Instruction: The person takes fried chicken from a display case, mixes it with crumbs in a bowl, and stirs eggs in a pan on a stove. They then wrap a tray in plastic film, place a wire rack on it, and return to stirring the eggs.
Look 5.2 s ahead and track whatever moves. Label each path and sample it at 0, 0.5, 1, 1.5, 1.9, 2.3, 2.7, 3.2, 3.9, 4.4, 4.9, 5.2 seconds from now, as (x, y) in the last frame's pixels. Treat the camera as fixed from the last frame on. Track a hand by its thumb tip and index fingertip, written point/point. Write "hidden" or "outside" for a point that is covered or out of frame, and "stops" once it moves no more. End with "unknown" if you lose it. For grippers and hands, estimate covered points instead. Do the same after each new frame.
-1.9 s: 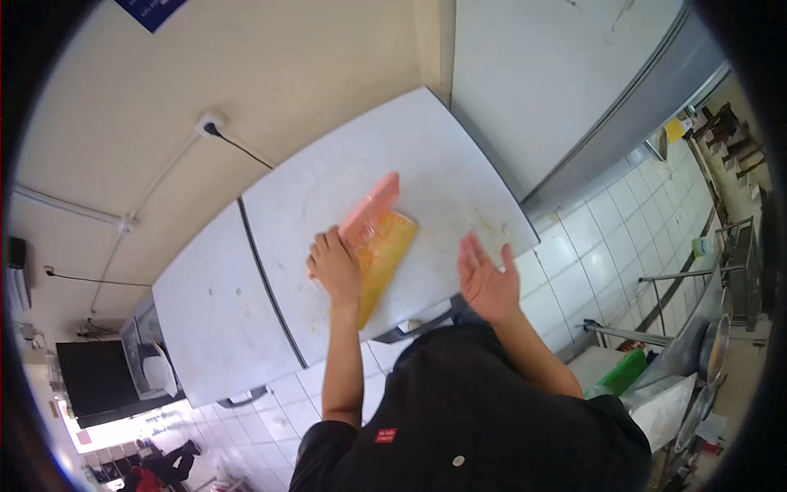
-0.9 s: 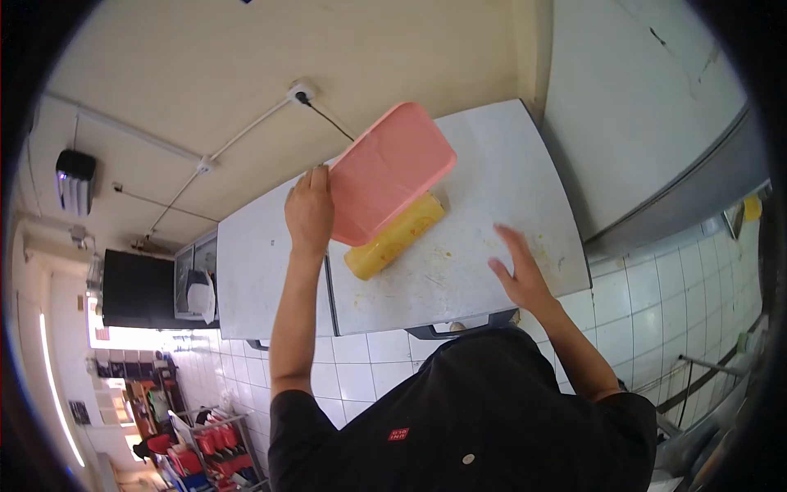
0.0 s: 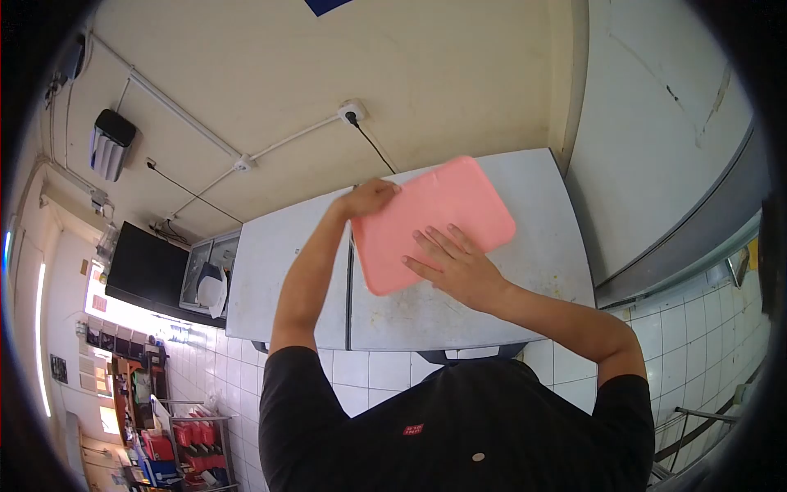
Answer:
pink plastic tray: (430, 223) (435, 248) (434, 275) (436, 309) (428, 272) (440, 264) (444, 291) (496, 254) (486, 241) (516, 279) (479, 269) (525, 263)
yellow roll of plastic film: (434, 343) (434, 343) (434, 343) (434, 343) (434, 343) (434, 343) (434, 343) (434, 343) (434, 343) (434, 343) (508, 308) (481, 355)
left hand: (396, 192)/(397, 199) (401, 266)/(405, 240) (409, 314)/(425, 296) (380, 291)/(395, 279) (391, 259)/(401, 224) (402, 289)/(411, 273) (422, 295)/(436, 264) (459, 231)/(435, 206) (494, 255)/(474, 204) (480, 259)/(461, 230) (468, 288)/(464, 236) (518, 293)/(505, 245)
right hand: (439, 286)/(417, 258) (415, 229)/(411, 222) (424, 237)/(417, 242) (405, 261)/(412, 264) (424, 250)/(427, 241) (466, 227)/(452, 240) (488, 206)/(465, 234) (542, 265)/(531, 245) (507, 275)/(495, 264) (552, 307)/(538, 292) (514, 302)/(523, 285) (528, 284)/(511, 272)

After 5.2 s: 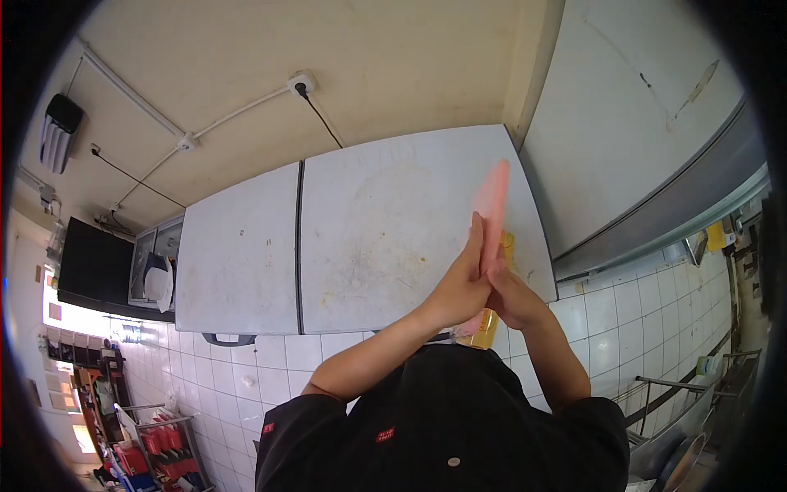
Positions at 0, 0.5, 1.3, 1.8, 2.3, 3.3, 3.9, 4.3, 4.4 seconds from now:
pink plastic tray: (491, 234) (481, 270) (494, 256) (480, 283) (463, 222) (313, 289) (127, 369) (254, 360) (278, 351)
yellow roll of plastic film: (492, 307) (492, 307) (492, 307) (492, 301) (492, 296) (470, 283) (458, 280) (419, 262) (413, 234)
left hand: (485, 265)/(468, 216) (448, 250)/(441, 233) (490, 307)/(507, 261) (460, 270)/(462, 258) (429, 215)/(434, 197) (253, 312)/(257, 297) (130, 418)/(119, 407) (241, 385)/(241, 374) (263, 377)/(264, 366)
right hand: (496, 255)/(474, 244) (516, 284)/(500, 265) (507, 267)/(481, 261) (518, 302)/(498, 278) (468, 264)/(495, 248) (463, 258)/(489, 225) (468, 234)/(498, 221) (433, 229)/(460, 206) (428, 221)/(456, 205)

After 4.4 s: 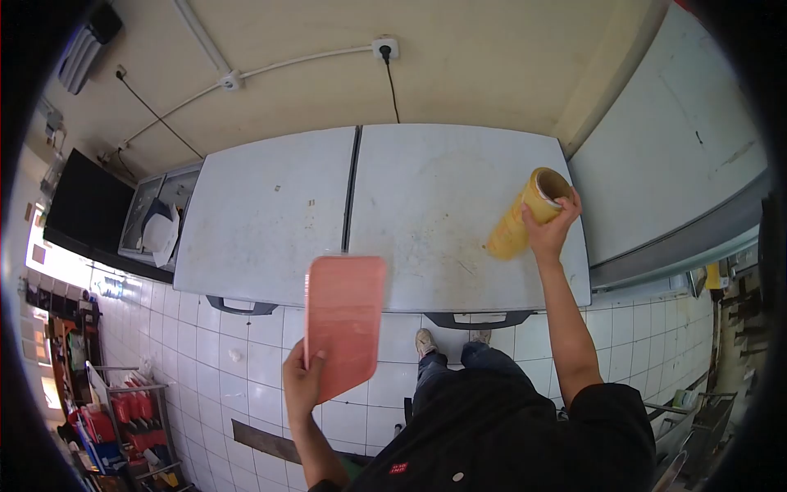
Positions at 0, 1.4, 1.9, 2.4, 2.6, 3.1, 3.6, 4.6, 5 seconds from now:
pink plastic tray: (343, 323) (699, 387) (733, 364) (734, 373) (737, 362) (743, 375) (720, 427) hidden hidden
yellow roll of plastic film: (526, 215) (690, 295) hidden hidden hidden hidden hidden hidden hidden
left hand: (321, 355)/(320, 341) (700, 346)/(698, 347) (731, 326)/(731, 341) (736, 341)/(732, 353) (734, 335)/(730, 343) (743, 356)/(740, 363) (723, 414)/(717, 421) unknown
right hand: (526, 207)/(559, 198) (676, 422)/(673, 416) (701, 403)/(700, 399) (726, 382)/(726, 376) (738, 365)/(738, 357) (732, 376)/(730, 371) (672, 432)/(668, 430) unknown

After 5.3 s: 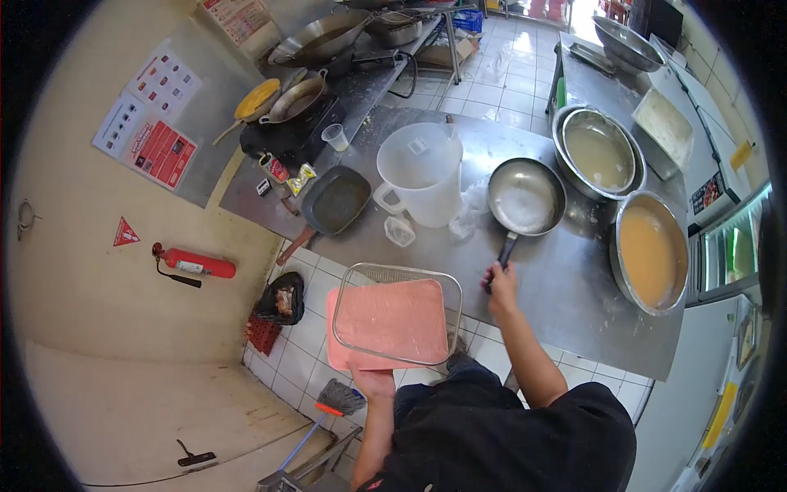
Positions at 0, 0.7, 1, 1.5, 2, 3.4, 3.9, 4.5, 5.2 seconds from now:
pink plastic tray: (386, 323) (399, 313) (434, 283) (464, 276) (471, 273) stops
wire mesh rack: (397, 314) (411, 301) (439, 276) (475, 270) (433, 275) (290, 192) hidden hidden hidden
round frying pan with black handle: (526, 197) (523, 170) (523, 170) (523, 170) (523, 170) hidden hidden hidden hidden
gray spatula: (261, 98) (261, 98) (261, 98) (261, 98) hidden (255, 99) (231, 92) (236, 108) (235, 102)
left hand: (347, 361)/(358, 342) (356, 338)/(372, 321) (396, 300)/(413, 289) (435, 302)/(430, 299) (393, 322)/(399, 314) (206, 209)/(209, 208) (222, 132)/(229, 133) stops
right hand: (495, 261)/(495, 264) (433, 179)/(436, 164) (467, 247)/(477, 233) (468, 304)/(463, 289) (429, 310)/(422, 289) (277, 95)/(276, 84) (238, 83)/(242, 81) (241, 108)/(244, 108) (241, 90)/(244, 90)

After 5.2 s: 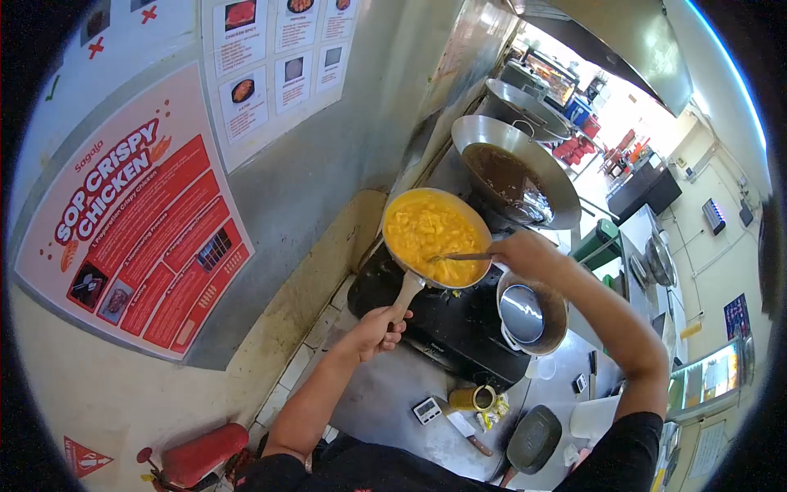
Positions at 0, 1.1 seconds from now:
gray spatula: (462, 257) (471, 271)
right hand: (504, 255)/(500, 253) (491, 275)/(492, 284)

